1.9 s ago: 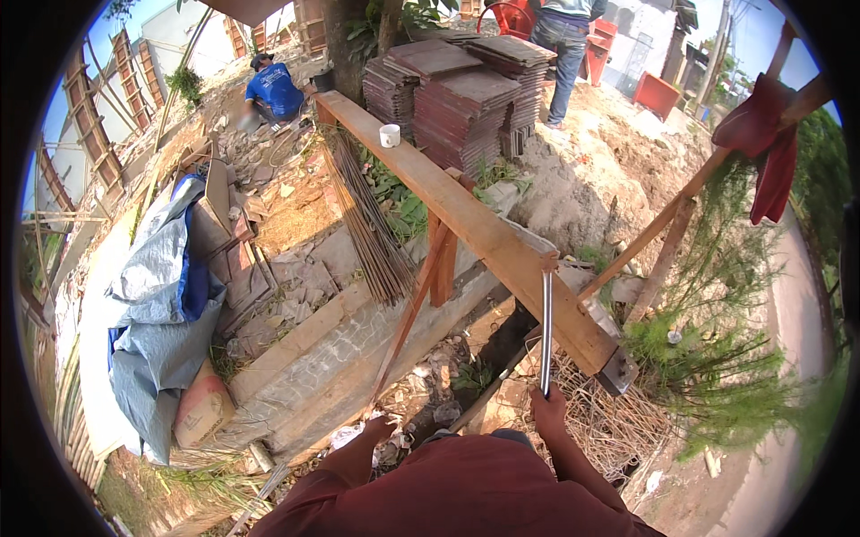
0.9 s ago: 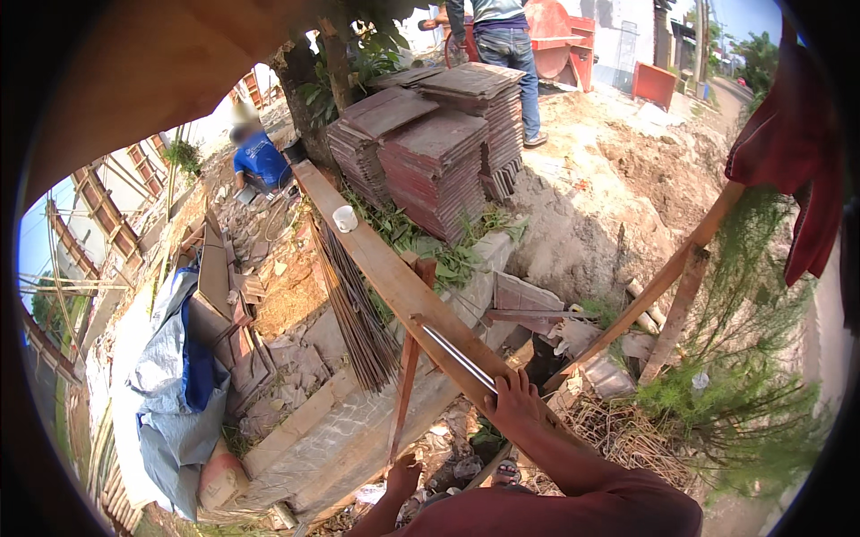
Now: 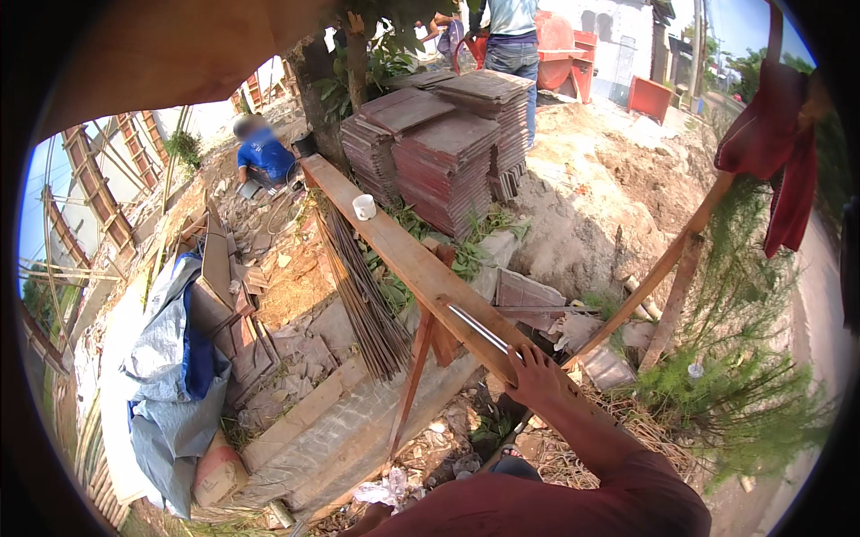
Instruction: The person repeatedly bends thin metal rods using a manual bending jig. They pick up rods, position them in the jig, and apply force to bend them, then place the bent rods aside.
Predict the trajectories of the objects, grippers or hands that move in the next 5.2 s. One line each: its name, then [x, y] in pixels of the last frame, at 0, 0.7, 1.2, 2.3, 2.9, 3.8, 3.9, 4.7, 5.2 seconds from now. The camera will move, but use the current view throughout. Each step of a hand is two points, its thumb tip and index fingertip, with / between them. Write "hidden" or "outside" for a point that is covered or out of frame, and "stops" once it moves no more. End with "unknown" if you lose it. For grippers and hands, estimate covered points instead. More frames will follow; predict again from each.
chrome-handled rebar bending wrench: [481, 330] [481, 330] [482, 330] [543, 352] [497, 333] [505, 355] [505, 355] [524, 340] [521, 332]
left hand: [393, 505]/[387, 506] [396, 487]/[389, 487] [413, 466]/[409, 467] [388, 141]/[382, 144] [427, 513]/[427, 516] [415, 346]/[418, 346] [411, 351]/[416, 350] [381, 398]/[373, 396] [366, 373]/[363, 376]

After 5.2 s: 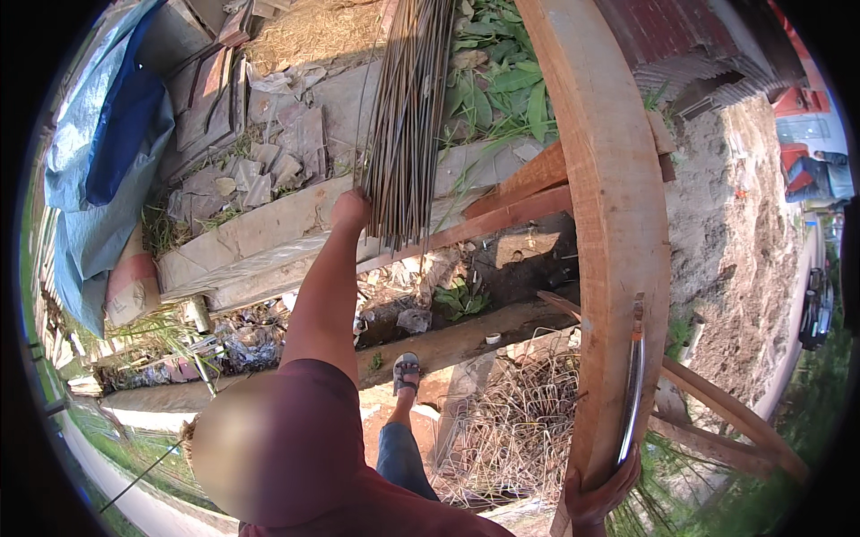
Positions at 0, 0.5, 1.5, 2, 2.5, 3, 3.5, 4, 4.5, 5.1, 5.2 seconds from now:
chrome-handled rebar bending wrench: [636, 387] [627, 389] [622, 373] [625, 377] [621, 401] [472, 491] [428, 496] [421, 536] outside outside outside
thin steel rod: [361, 74] [372, 68] [372, 47] [352, 205] [252, 422] [438, 485] [365, 497] [323, 517] outside outside outside
left hand: [366, 200]/[359, 200] [354, 191]/[348, 191] [338, 196]/[338, 197] [314, 403]/[316, 402] [306, 513]/[309, 508] [298, 515]/[297, 509] [269, 510]/[267, 504] [268, 517]/[275, 519] outside outside outside
right hand: [578, 471]/[635, 449] [572, 472]/[630, 450] [575, 460]/[631, 437] [595, 444]/[628, 427] [591, 439]/[596, 432] [460, 510]/[467, 510] [414, 518]/[418, 520] outside outside outside outside

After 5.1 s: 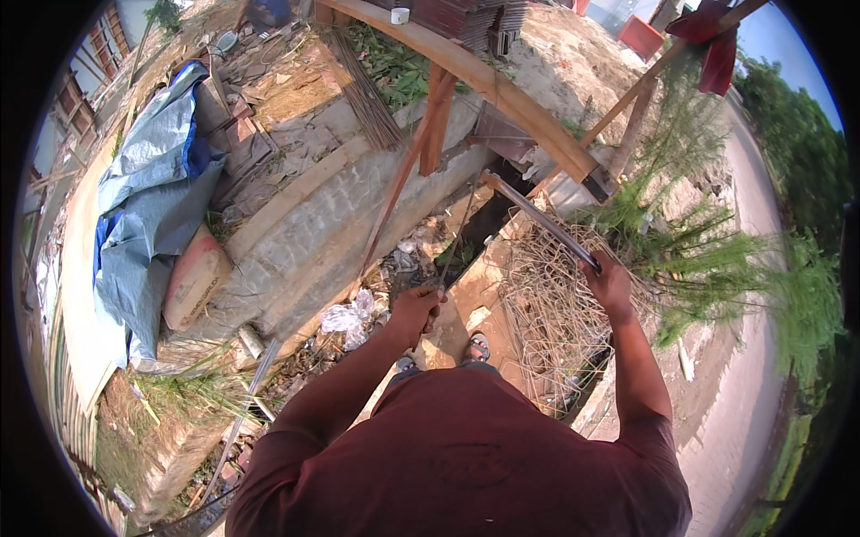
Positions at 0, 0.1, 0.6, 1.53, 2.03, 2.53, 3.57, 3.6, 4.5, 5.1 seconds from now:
chrome-handled rebar bending wrench: [542, 219] [539, 212] [508, 215] [476, 269] [507, 229] [488, 219] [475, 225] [483, 213] [510, 204] [492, 232]
thin steel rod: [468, 208] [467, 209] [449, 211] [445, 211] [443, 231] [428, 228] [414, 236] [418, 231] [430, 227] [436, 217]
left hand: [439, 291]/[442, 300] [438, 293]/[441, 303] [420, 290]/[426, 302] [404, 285]/[406, 299] [399, 321]/[398, 337] [385, 325]/[383, 340] [379, 336]/[381, 351] [375, 335]/[377, 349] [375, 336]/[373, 348] [401, 292]/[399, 305]
right hand: [582, 262]/[592, 257] [580, 249]/[590, 243] [538, 253]/[553, 258] [507, 307]/[519, 307] [533, 266]/[545, 268] [516, 255]/[528, 257] [511, 257]/[523, 258] [515, 253]/[526, 254] [532, 241]/[544, 244] [523, 263]/[535, 265]

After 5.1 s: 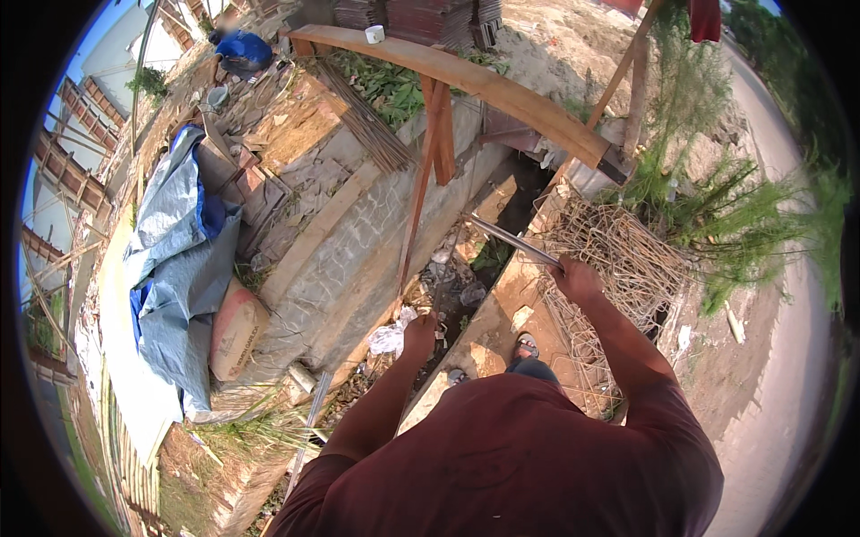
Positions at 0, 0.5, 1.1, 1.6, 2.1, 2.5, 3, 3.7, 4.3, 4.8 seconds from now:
chrome-handled rebar bending wrench: [515, 240] [521, 228] [600, 165] [646, 144] [602, 191] [579, 206] [579, 194] [594, 164] [607, 145] [646, 74]
thin steel rod: [457, 235] [458, 236] [497, 200] [538, 176] [524, 187] [500, 199] [499, 177] [503, 156] [509, 159] [502, 170]
left hand: [435, 316]/[436, 328] [435, 335]/[435, 344] [419, 330]/[415, 342] [437, 335]/[435, 345] [448, 327]/[444, 345] [443, 292]/[439, 316] [421, 308]/[425, 310] [395, 329]/[393, 325] [408, 346]/[406, 344] [395, 375]/[398, 377]
right hand: [551, 267]/[564, 266] [553, 265]/[565, 267] [625, 212]/[635, 217] [659, 203]/[668, 211] [628, 240]/[639, 244] [612, 255]/[625, 258] [598, 246]/[611, 256] [618, 221]/[630, 230] [624, 201]/[634, 212] [676, 122]/[686, 133]

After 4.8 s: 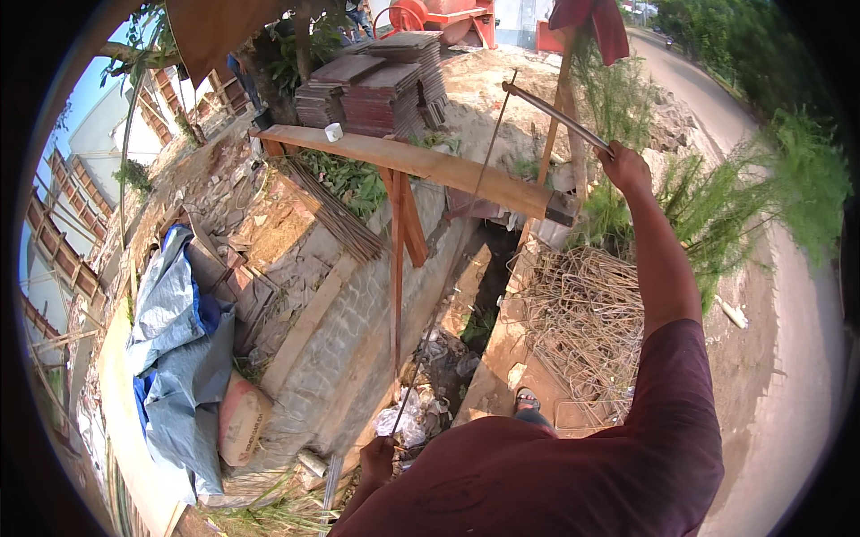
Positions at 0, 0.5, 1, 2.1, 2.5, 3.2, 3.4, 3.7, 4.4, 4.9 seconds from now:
chrome-handled rebar bending wrench: [562, 117] [564, 135] [581, 152] [569, 136] [569, 133] [538, 119] [527, 122] [510, 130] [540, 181] [563, 175]
thin steel rod: [457, 242] [452, 253] [457, 259] [455, 247] [446, 242] [446, 228] [440, 216] [444, 233] [441, 262] [486, 220]
left hand: [393, 439]/[396, 442] [358, 437]/[356, 436] [351, 442]/[349, 440] [369, 446]/[369, 447] [351, 426]/[350, 426] [380, 388]/[380, 387] [413, 374]/[413, 373] [419, 401]/[418, 402] [445, 246]/[449, 251] [476, 189]/[481, 195]
right hand: [599, 151]/[613, 157] [596, 175]/[610, 183] [613, 189]/[628, 195] [598, 181]/[610, 189] [597, 164]/[611, 170] [568, 134]/[577, 138] [550, 146]/[557, 152] [538, 143]/[548, 146] [573, 219]/[576, 228] [596, 214]/[599, 225]

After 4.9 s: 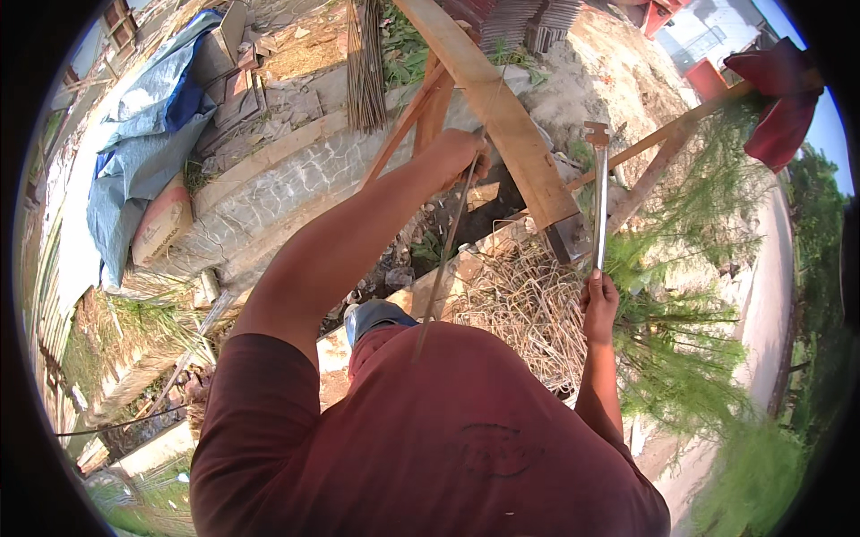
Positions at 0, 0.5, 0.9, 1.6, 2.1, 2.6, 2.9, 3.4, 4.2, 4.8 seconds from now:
chrome-handled rebar bending wrench: [601, 204] [589, 204] [564, 206] [509, 250] [482, 289] [483, 262] [479, 263] [456, 264] [449, 270] [445, 269]
thin steel rod: [468, 185] [491, 212] [474, 253] [398, 265] [391, 262] [387, 263] [388, 263] [374, 262] [362, 259] [360, 263]
left hand: [484, 143]/[485, 154] [493, 179]/[502, 190] [471, 275]/[478, 286] [375, 306]/[399, 307] [361, 328]/[370, 333] [347, 347]/[345, 361] [346, 347]/[342, 362] [338, 342]/[335, 359] [324, 335]/[319, 352] [312, 346]/[307, 361]
right hand: [595, 275]/[589, 287] [580, 277]/[571, 291] [564, 275]/[556, 289] [514, 325]/[512, 339] [499, 356]/[514, 361] [520, 312]/[540, 312] [514, 314]/[533, 318] [488, 316]/[505, 324] [482, 325]/[498, 331] [478, 322]/[497, 326]

